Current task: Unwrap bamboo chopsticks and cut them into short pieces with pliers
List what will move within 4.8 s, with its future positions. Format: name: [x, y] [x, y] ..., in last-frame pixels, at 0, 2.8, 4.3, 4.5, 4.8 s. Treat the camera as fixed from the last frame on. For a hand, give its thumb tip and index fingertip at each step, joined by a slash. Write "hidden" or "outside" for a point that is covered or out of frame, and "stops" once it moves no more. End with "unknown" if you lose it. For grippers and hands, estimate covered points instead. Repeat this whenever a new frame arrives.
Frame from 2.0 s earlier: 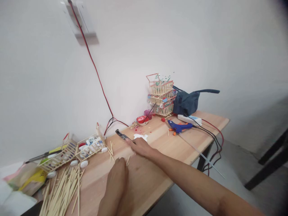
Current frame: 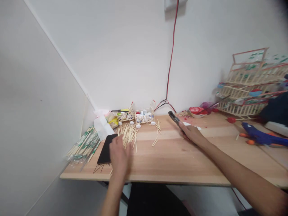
black cutting pliers: [176, 119] [174, 120] [174, 120] [177, 121] [155, 122]
short bamboo chopstick piece: [154, 142] [154, 142] [148, 132] [147, 130] [152, 132]
short bamboo chopstick piece: [156, 143] [156, 143] [150, 134] [151, 133] [155, 136]
right hand: [179, 122]/[184, 136] [178, 122]/[183, 136] [177, 123]/[182, 136] [175, 122]/[178, 134] [156, 134]/[157, 135]

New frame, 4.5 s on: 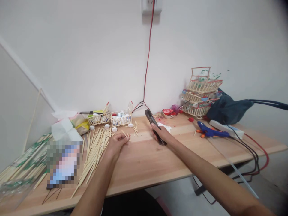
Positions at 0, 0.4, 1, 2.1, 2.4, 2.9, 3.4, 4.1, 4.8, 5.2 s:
black cutting pliers: [153, 122] [132, 125] [130, 131] [127, 140] [130, 133] [134, 127] [132, 131] [135, 126] [141, 132] [137, 135]
short bamboo chopstick piece: [124, 133] [129, 135] [132, 140] [132, 141] [131, 141] [130, 137] [134, 143] [134, 139] [127, 134] [128, 135]
short bamboo chopstick piece: [128, 137] [132, 139] [133, 143] [133, 142] [133, 142] [132, 140] [135, 145] [135, 135] [128, 130] [130, 133]
left hand: [131, 137]/[130, 137] [134, 139]/[132, 132] [136, 143]/[131, 138] unknown
right hand: [151, 124]/[154, 134] [133, 137]/[134, 138] [132, 139]/[135, 141] [136, 141]/[133, 140] [133, 139]/[134, 141] [136, 134]/[136, 136] [133, 139]/[136, 141] [134, 135]/[136, 136] [142, 134]/[144, 144] [138, 137]/[141, 147]

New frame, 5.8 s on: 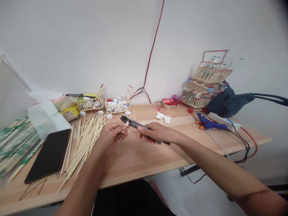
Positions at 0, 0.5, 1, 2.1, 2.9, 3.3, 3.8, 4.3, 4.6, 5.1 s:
left hand: [127, 127]/[128, 128] [129, 128]/[129, 130] [129, 128]/[128, 131] [129, 129]/[128, 131] [119, 120]/[120, 121] [126, 123]/[126, 123] [127, 123]/[128, 122] [126, 122]/[127, 124] [128, 124]/[128, 126] [128, 124]/[128, 128]
right hand: [137, 128]/[142, 139] [138, 131]/[145, 141] [138, 131]/[145, 141] [138, 131]/[145, 142] [136, 124]/[143, 133] [135, 127]/[144, 134] [137, 128]/[146, 135] [136, 128]/[146, 136] [136, 129]/[145, 136] [135, 130]/[143, 133]

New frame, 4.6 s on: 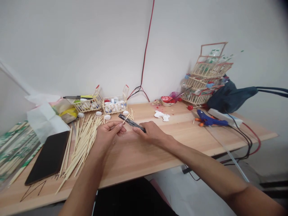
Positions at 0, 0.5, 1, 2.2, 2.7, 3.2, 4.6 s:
black cutting pliers: [132, 123] [131, 123] [133, 126] [146, 109] stops
short bamboo chopstick piece: [124, 121] [124, 121] [126, 124] [119, 125] [118, 119] [118, 115] hidden
left hand: [124, 124]/[124, 126] [124, 125]/[124, 129] [127, 127]/[126, 133] [121, 124]/[119, 125] [122, 116]/[123, 116] [113, 125]/[119, 124] [119, 132]/[118, 130]
right hand: [133, 129]/[143, 136] [132, 130]/[141, 133] [134, 133]/[144, 133] [147, 111]/[147, 124] stops

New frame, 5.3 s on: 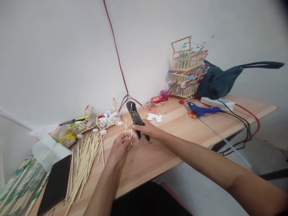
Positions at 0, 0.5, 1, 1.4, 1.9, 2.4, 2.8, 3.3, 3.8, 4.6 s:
black cutting pliers: [136, 118] [137, 118] [134, 120] [131, 122] [131, 122] [131, 123] [128, 129] [129, 125] [131, 120] [126, 130]
left hand: [134, 136]/[131, 136] [133, 134]/[131, 133] [133, 133]/[126, 132] [134, 134]/[126, 135] [134, 137]/[129, 135] [134, 138]/[135, 139] stops

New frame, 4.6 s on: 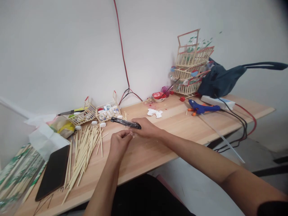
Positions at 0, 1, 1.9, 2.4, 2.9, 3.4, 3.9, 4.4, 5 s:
black cutting pliers: [126, 123] [136, 112] [136, 112] [135, 113] [132, 113] [140, 131] [134, 137] [135, 139] [134, 140]
short bamboo chopstick piece: [132, 133] [134, 129] [134, 128] [133, 129] [129, 129] [118, 134] [121, 142] [124, 142] hidden
longer bamboo chopstick piece: hidden [132, 123] [132, 122] [132, 123] [130, 123] [119, 125] [123, 133] [125, 134] [126, 135]
left hand: [134, 134]/[134, 134] [134, 133]/[135, 133] [136, 133]/[136, 133] [133, 128]/[136, 130] [132, 130]/[132, 133] [122, 136]/[123, 141] [125, 144]/[127, 151] [128, 145]/[129, 151] [127, 145]/[128, 156]
right hand: [131, 129]/[134, 130] [131, 121]/[136, 125] [131, 121]/[136, 125] [131, 123]/[135, 125] [130, 124]/[134, 124] [141, 139]/[151, 143] [136, 145]/[144, 150] [136, 147]/[147, 151] [135, 146]/[151, 151]

